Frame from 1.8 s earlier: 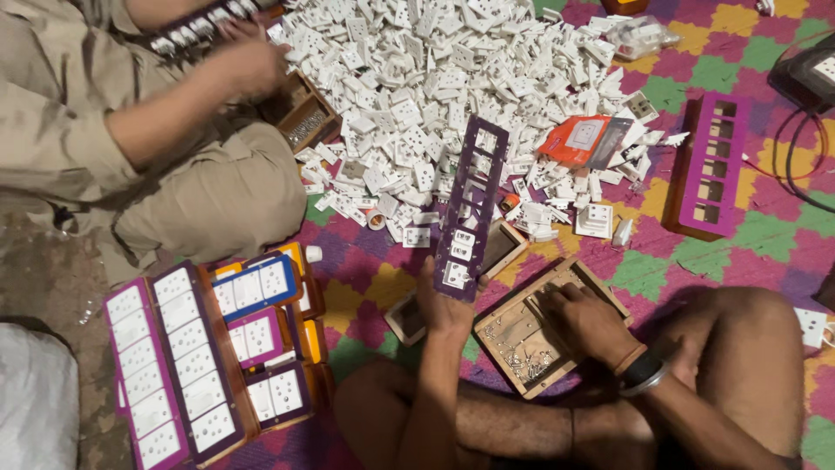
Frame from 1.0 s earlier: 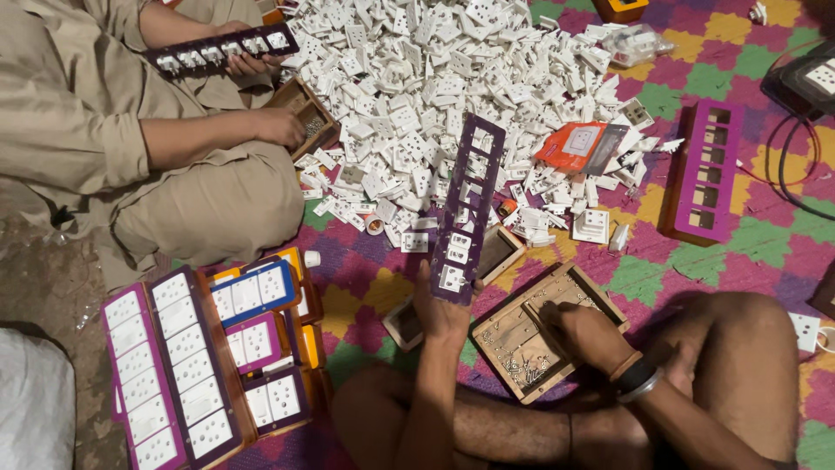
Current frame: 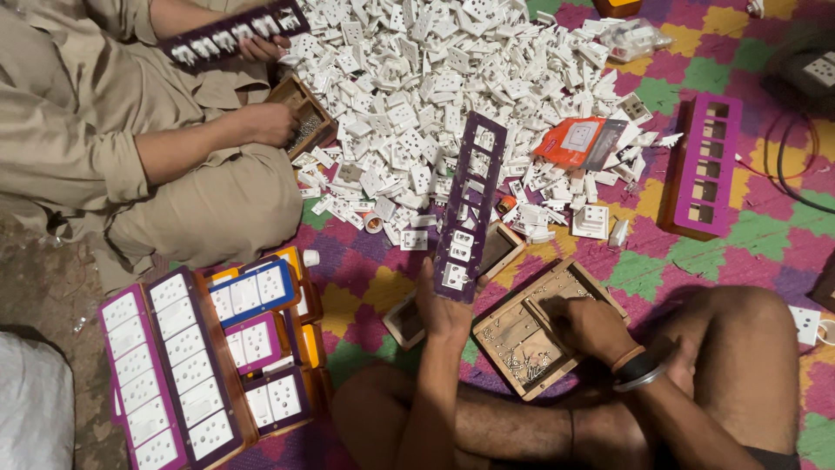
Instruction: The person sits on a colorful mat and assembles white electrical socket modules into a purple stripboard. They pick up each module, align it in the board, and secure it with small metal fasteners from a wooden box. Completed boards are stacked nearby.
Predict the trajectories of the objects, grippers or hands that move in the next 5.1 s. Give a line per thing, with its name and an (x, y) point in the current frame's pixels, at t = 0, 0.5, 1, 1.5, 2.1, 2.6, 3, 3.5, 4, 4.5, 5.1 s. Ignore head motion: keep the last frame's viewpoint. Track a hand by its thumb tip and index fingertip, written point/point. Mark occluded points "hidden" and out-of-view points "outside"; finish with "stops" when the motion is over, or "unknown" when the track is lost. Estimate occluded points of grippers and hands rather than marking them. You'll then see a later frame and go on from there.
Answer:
dark purple six-slot faceplate: (470, 206) (489, 199) (501, 195) (501, 198) (494, 209) (500, 210) (498, 213) (510, 212) (514, 211) (517, 209) (524, 207)
left hand: (423, 260)/(450, 247) (437, 255)/(463, 242) (447, 254)/(471, 240) (450, 256)/(471, 244) (444, 263)/(458, 251) (450, 265)/(461, 254) (450, 263)/(464, 253) (461, 261)/(479, 246) (463, 258)/(477, 246) (471, 261)/(483, 254) (476, 263)/(489, 259)
right hand: (554, 324)/(551, 313) (524, 266)/(523, 266) (482, 246)/(484, 240) (480, 253)/(486, 242) (469, 256)/(479, 244) (477, 244)/(488, 232) (475, 254)/(492, 231) (488, 246)/(504, 233) (492, 256)/(507, 238) (497, 257)/(511, 240) (508, 246)/(518, 232)

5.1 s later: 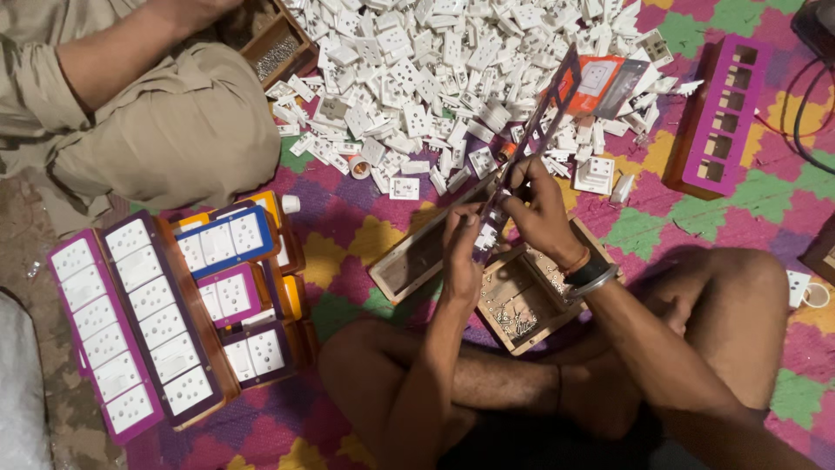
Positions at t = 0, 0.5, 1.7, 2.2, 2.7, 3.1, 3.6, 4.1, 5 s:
dark purple six-slot faceplate: (524, 157) (520, 158) (442, 150) (452, 162) (423, 149) (443, 157) (502, 168) stops
white socket module: hidden hidden hidden hidden (502, 175) (478, 156) (497, 191) (487, 192) (483, 194)
left hand: (470, 215)/(482, 212) (474, 217)/(481, 209) (428, 223)/(382, 187) (433, 227)/(392, 190) (417, 221)/(369, 189) (432, 226)/(385, 190) (467, 230)/(434, 185) (474, 240)/(445, 188) (478, 236)/(439, 189)
right hand: (503, 198)/(515, 184) (517, 178)/(522, 170) (557, 191)/(569, 163) (537, 205)/(537, 178) (503, 175)/(505, 162) (478, 170)/(487, 157) (480, 200)/(501, 180) (501, 219)/(512, 213) (536, 293)/(541, 282)

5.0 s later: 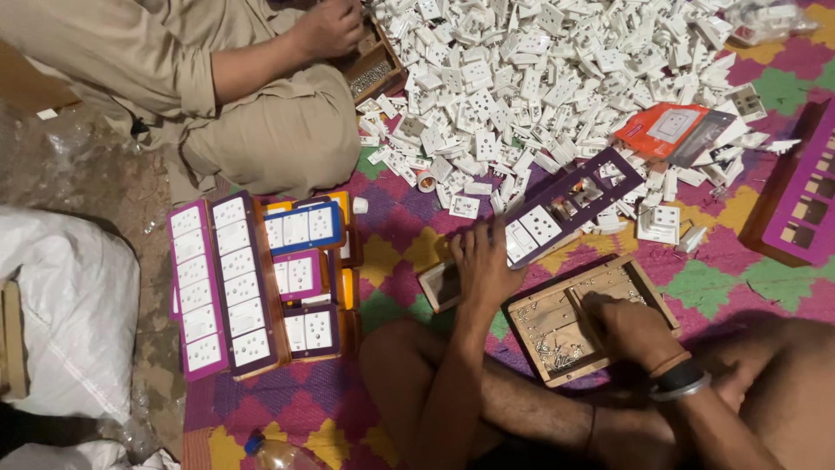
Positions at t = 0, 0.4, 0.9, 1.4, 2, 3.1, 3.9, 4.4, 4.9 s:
dark purple six-slot faceplate: (568, 208) (541, 213) (542, 214) (542, 213) (541, 215) (539, 213) (547, 210) (567, 203) (570, 206)
white socket module: (540, 225) (520, 225) (522, 227) (522, 226) (520, 227) (519, 225) (528, 221) (541, 218) (544, 220)
left hand: (529, 266)/(497, 214) (508, 263)/(486, 213) (511, 263)/(486, 213) (511, 262)/(487, 213) (508, 262)/(486, 214) (505, 261)/(485, 214) (516, 258)/(491, 211) (525, 260)/(501, 209) (527, 261)/(507, 210)
right hand: (581, 335)/(589, 325) (545, 355)/(533, 314) (539, 355)/(539, 350) (541, 349)/(528, 329) (540, 350)/(532, 335) (527, 334)/(524, 328) (555, 291)/(551, 292) (566, 239)/(562, 233) (559, 229)/(563, 228)

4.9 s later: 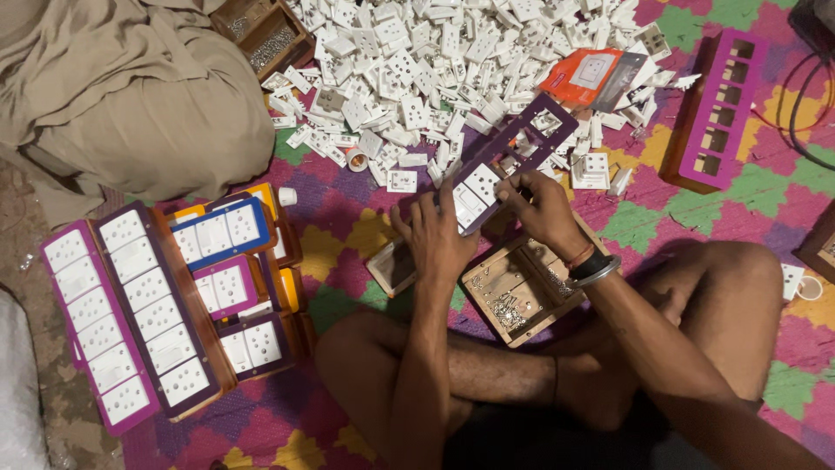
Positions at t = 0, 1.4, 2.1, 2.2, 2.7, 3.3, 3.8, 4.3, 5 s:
dark purple six-slot faceplate: (506, 164) (486, 173) (509, 170) (511, 168) (522, 170) (519, 165) (537, 166) (501, 137) (463, 138)
white socket module: (484, 183) (471, 188) (491, 185) (492, 183) (498, 189) (499, 183) (514, 193) (486, 180) (461, 176)
left hand: (473, 226)/(446, 177) (474, 231)/(435, 184) (481, 227)/(450, 182) (485, 229)/(452, 179) (492, 237)/(464, 180) (489, 228)/(456, 180) (507, 250)/(524, 201) (490, 236)/(484, 181) (474, 231)/(455, 179)
right hand: (499, 189)/(503, 188) (504, 307)/(498, 288) (517, 223)/(511, 222) (518, 203)/(513, 203) (502, 172)/(506, 170) (545, 161)/(552, 170) (549, 166)/(549, 165) (554, 178)/(549, 191) (549, 276)/(558, 266)

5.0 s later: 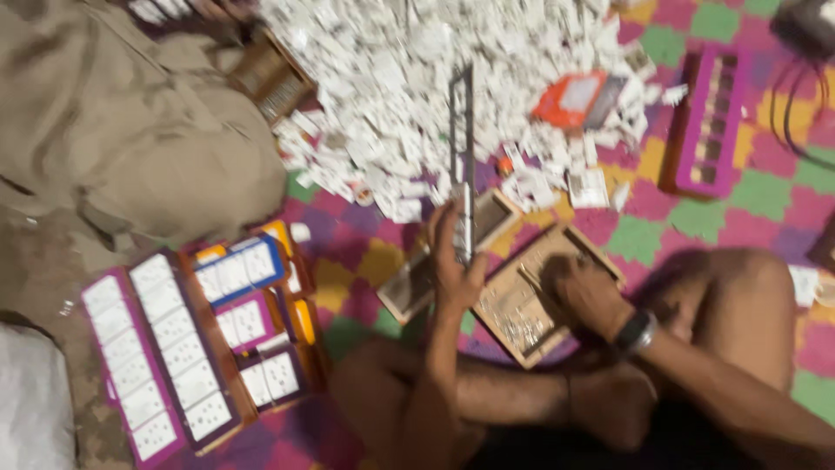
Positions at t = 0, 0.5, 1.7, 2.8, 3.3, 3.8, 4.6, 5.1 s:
left hand: (480, 252)/(458, 204) (481, 241)/(463, 194) (482, 234)/(464, 190) (480, 236)/(462, 192) (483, 237)/(462, 192) (483, 237)/(461, 193) (483, 236)/(462, 191) (468, 229)/(443, 189)

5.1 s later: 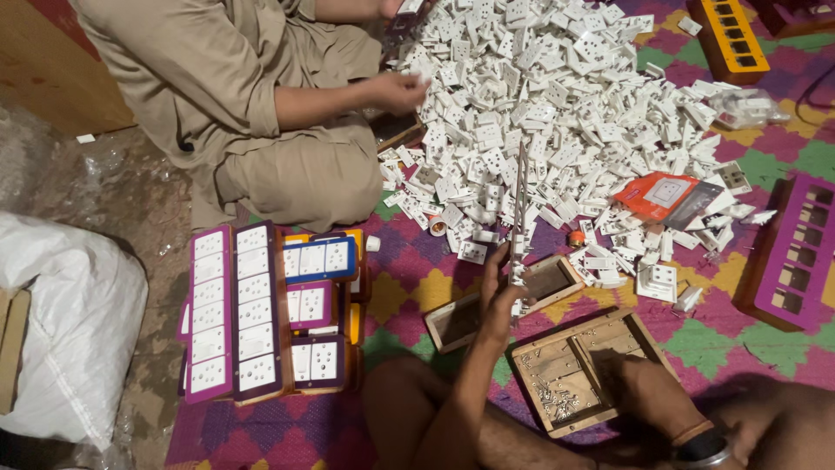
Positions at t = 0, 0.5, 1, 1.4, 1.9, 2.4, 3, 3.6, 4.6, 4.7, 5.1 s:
dark purple six-slot faceplate: (519, 228) (527, 230) (528, 227) (533, 226) (529, 230) (539, 231) (540, 235) (515, 236) (523, 244) stops
left hand: (523, 289)/(508, 245) (502, 293)/(522, 251) (495, 294)/(525, 259) (503, 277)/(537, 261) (505, 275)/(531, 263) (511, 274)/(537, 265) (508, 276)/(538, 262) (491, 276)/(518, 259) (492, 286)/(524, 259) stops
right hand: (614, 385)/(611, 370) (580, 301)/(575, 294) (551, 250)/(545, 245) (547, 249)/(545, 243) (547, 265)/(552, 243) (550, 282)/(557, 242) (551, 285)/(570, 240) (591, 322)/(589, 306) (606, 388)/(601, 375) (605, 389)/(606, 381) (599, 389)/(598, 383)

